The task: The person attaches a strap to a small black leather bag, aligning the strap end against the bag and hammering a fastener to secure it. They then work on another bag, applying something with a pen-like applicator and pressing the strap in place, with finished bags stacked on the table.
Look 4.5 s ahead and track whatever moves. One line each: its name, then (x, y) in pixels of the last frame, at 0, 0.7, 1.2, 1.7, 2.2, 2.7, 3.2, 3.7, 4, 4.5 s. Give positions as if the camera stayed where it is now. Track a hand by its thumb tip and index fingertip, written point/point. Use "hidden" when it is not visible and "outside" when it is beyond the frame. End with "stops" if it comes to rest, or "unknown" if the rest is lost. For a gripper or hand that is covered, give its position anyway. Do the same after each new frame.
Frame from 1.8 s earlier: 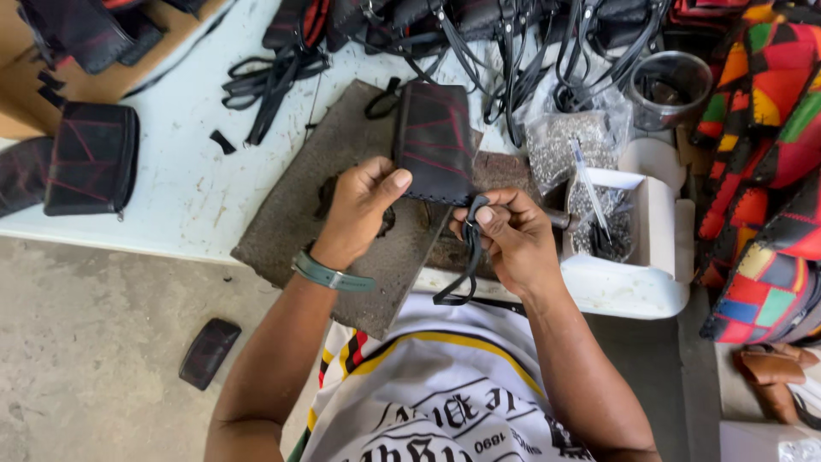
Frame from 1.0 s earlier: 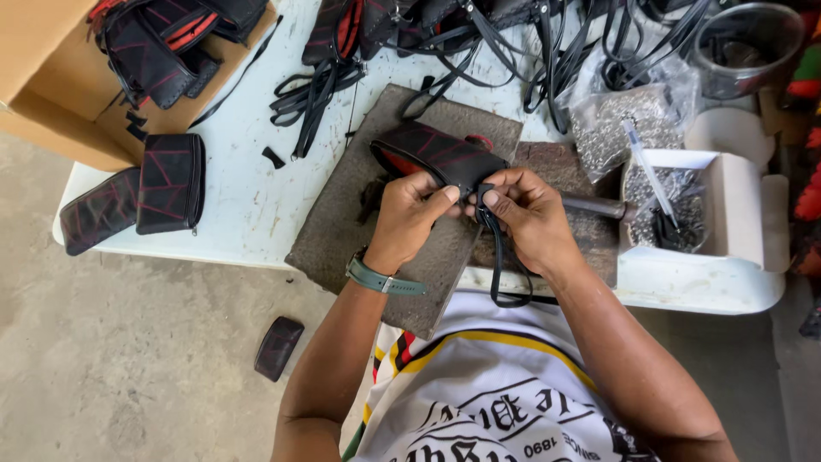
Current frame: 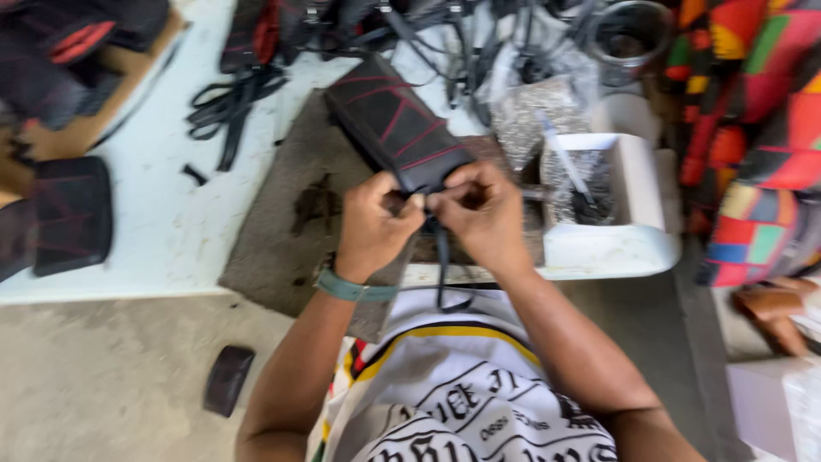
black leather pouch with red stitching: (395, 126) (427, 147) (408, 124) (422, 107) (448, 98) (427, 105) (411, 98) (396, 90) (396, 157) (398, 172)
black wrist strap: (444, 263) (438, 246) (427, 228) (439, 217) (449, 216) (476, 223) (486, 226) (491, 256) (494, 275) (475, 281)
left hand: (419, 196)/(414, 189) (417, 174)/(409, 187) (401, 154)/(406, 153) (414, 155)/(418, 150) (439, 160)/(442, 155) (460, 181)/(463, 172) (470, 196)/(463, 187) (469, 217)/(479, 198) (482, 244)/(482, 238) (424, 197)/(426, 193)
right hand: (435, 199)/(452, 186) (577, 191)/(580, 187) (578, 192)/(583, 180) (582, 182)/(591, 175) (529, 179)/(550, 160) (479, 182)/(523, 160) (489, 196)/(544, 164) (491, 211)/(506, 150) (493, 239)/(492, 204) (446, 207)/(442, 165)

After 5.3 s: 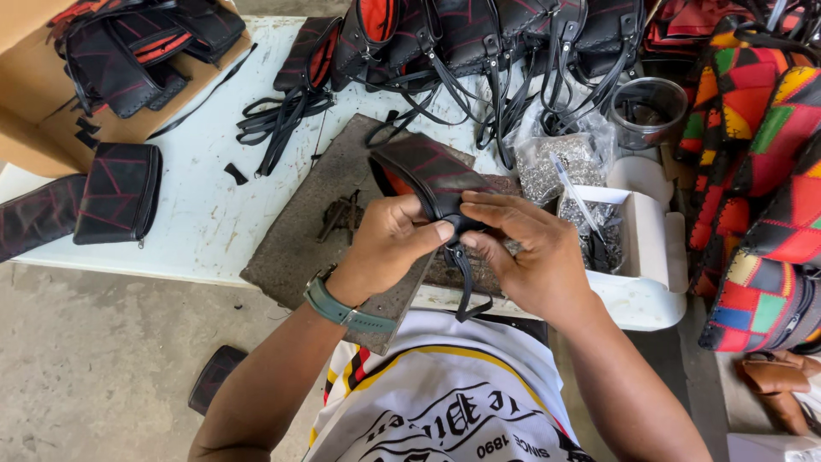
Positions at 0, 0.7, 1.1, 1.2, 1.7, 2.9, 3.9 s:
black leather pouch with red stitching: (430, 177) (431, 182) (427, 172) (429, 165) (418, 157) (452, 171) (376, 350)
black wrist strap: (466, 282) (475, 288) (469, 278) (465, 279) (470, 281) (418, 311) (317, 400)
left hand: (445, 231)/(457, 215) (464, 230)/(468, 229) (457, 234)/(466, 221) (457, 234)/(462, 222) (469, 246)/(468, 234) (468, 252)/(432, 244) (333, 343)/(362, 342)
right hand: (466, 240)/(467, 210) (470, 237)/(476, 220) (471, 243)/(480, 235) (473, 244)/(482, 237) (476, 247)/(489, 235) (466, 268)/(503, 195) (409, 294)/(418, 283)

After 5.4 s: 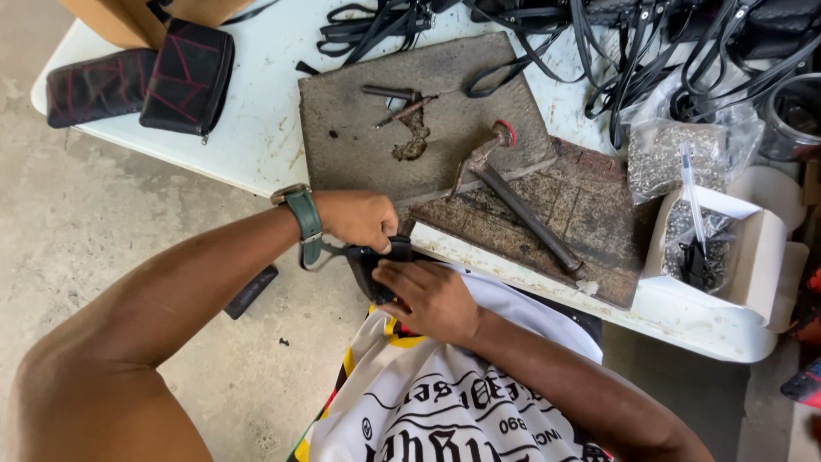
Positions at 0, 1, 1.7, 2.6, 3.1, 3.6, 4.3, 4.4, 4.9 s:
hammer with red-rimmed head: (511, 199) (511, 199) (511, 199) (500, 191) (475, 170) (511, 182) (562, 199) (567, 204) (567, 204)
thick metal setter punch: (387, 91) (399, 96) (365, 211) (377, 237) (381, 233) (383, 230) (370, 237) (367, 237) (379, 207)
left hand: (384, 251)/(373, 243) (384, 125)/(372, 122) (374, 212)/(369, 205) (385, 250)/(380, 237) (387, 247)/(383, 232) (387, 244)/(381, 231) (383, 249)/(382, 238) (382, 248)/(382, 237) (388, 221)/(381, 216)
right hand: (383, 307)/(381, 273) (380, 296)/(396, 273) (384, 294)/(399, 268) (501, 222)/(524, 187) (487, 206)/(512, 187) unknown

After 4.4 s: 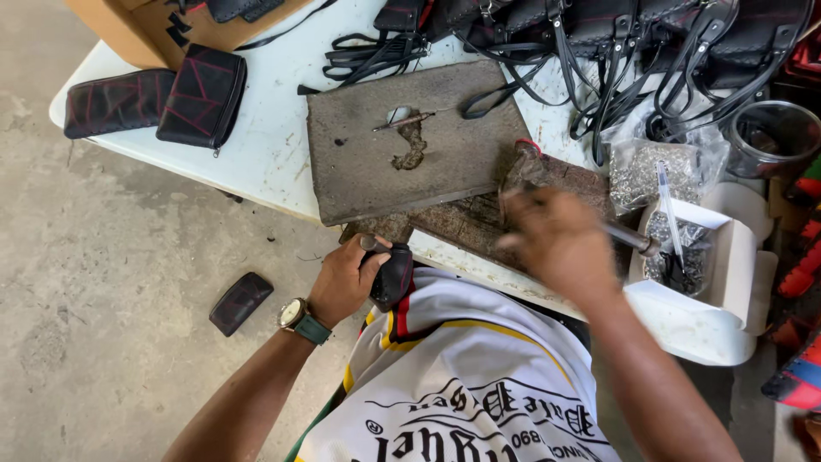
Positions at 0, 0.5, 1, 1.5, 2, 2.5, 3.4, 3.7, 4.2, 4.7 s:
black leather pouch with red stitching: (393, 276) (391, 279) (481, 256) (494, 237) (526, 224) (521, 228) (525, 236) (535, 234) (535, 240) (516, 261)
black wrist strap: hidden hidden (435, 217) (510, 254) (564, 141) (543, 153) (530, 153) (534, 165) (533, 165) (536, 177)
thick metal setter punch: (369, 244) (381, 216) (406, 152) (402, 159) stops
left hand: (383, 256)/(383, 246) (389, 230)/(382, 226) (407, 163)/(396, 165) (502, 199)/(501, 211) (523, 205)/(520, 213) (528, 203)/(533, 195) (528, 210)/(525, 208) (524, 212)/(524, 209) (526, 218)/(523, 215) (518, 219)/(511, 222)
right hand: (503, 253)/(503, 206) (401, 315)/(400, 291) (541, 261)/(548, 229) (520, 247)/(525, 217) (629, 132)/(633, 131) (563, 177)/(570, 169) (554, 207)/(561, 195) (548, 215)/(561, 203) (546, 219)/(565, 208) (564, 218)/(585, 201)

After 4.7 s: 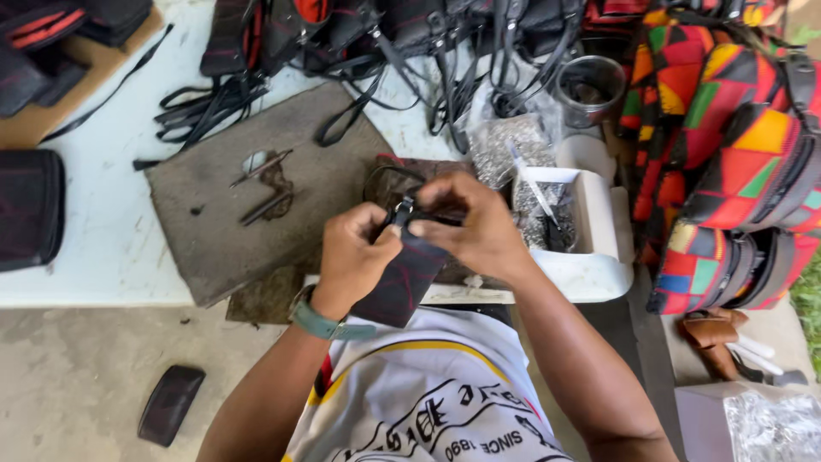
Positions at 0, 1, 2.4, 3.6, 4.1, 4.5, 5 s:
black leather pouch with red stitching: (404, 272) (420, 233) (460, 222) (430, 266) (383, 341) (297, 378) (278, 341)
black wrist strap: (395, 186) (383, 176) (393, 195) (427, 217) (418, 267) (341, 314) (361, 314)
left hand: (396, 230)/(390, 235) (401, 220)/(397, 222) (458, 250)/(447, 243) (420, 258)/(410, 257) (383, 296)/(369, 297) (313, 321)/(321, 319) (274, 209)/(254, 204)
right hand: (431, 218)/(443, 197) (518, 211)/(522, 208) (463, 242)/(480, 234) (447, 253)/(446, 218) (451, 386)/(428, 339) (342, 405)/(338, 358) (307, 369)/(307, 353)

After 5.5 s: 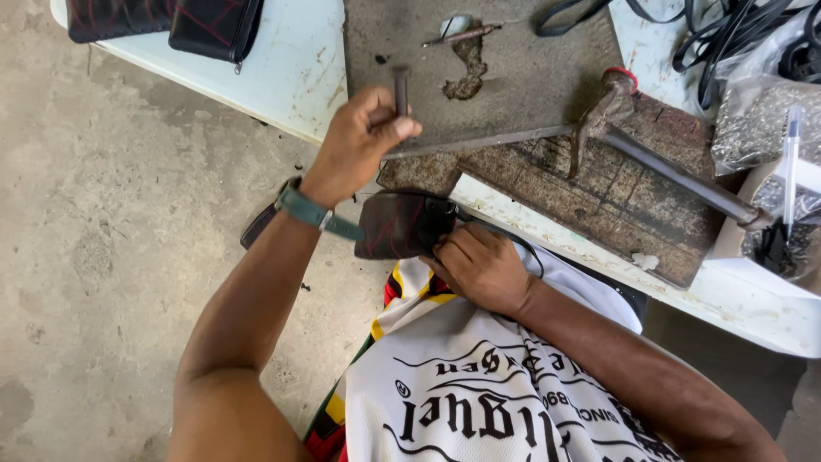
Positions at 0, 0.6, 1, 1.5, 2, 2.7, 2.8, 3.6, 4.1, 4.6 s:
black leather pouch with red stitching: (403, 226) (406, 238) (431, 258) (410, 237) (424, 234) stops
black wrist strap: (523, 250) (535, 260) (562, 269) (537, 256) (537, 260) (511, 246) (511, 247) (509, 244) (515, 247) hidden
hammer with red-rimmed head: (661, 164) (661, 164) (661, 164) (661, 164) (661, 164) (661, 164) (647, 160) outside (663, 137) (680, 154)
thick metal setter punch: (402, 94) (330, 175) (382, 186) (324, 214) (414, 183) (422, 198) (430, 204) (428, 200) (427, 204) (411, 190)
small rusty brown slab: (418, 175) (418, 175) (423, 179) (421, 191) stops
left hand: (411, 122)/(405, 118) (349, 167)/(353, 172) (411, 175)/(405, 187) (334, 209)/(347, 192) (429, 198)/(428, 185) (432, 211)/(430, 194) (433, 214)/(433, 195) (429, 211)/(428, 194) (431, 214)/(430, 196) (430, 206)/(427, 193)
right hand: (429, 262)/(446, 253) (432, 275)/(450, 261) (452, 297)/(472, 281) (437, 277)/(450, 264) (436, 266)/(451, 253) (569, 201)/(607, 173) (625, 185)/(665, 155) (700, 182)/(716, 164) (666, 155)/(682, 126) (455, 234)/(462, 204)

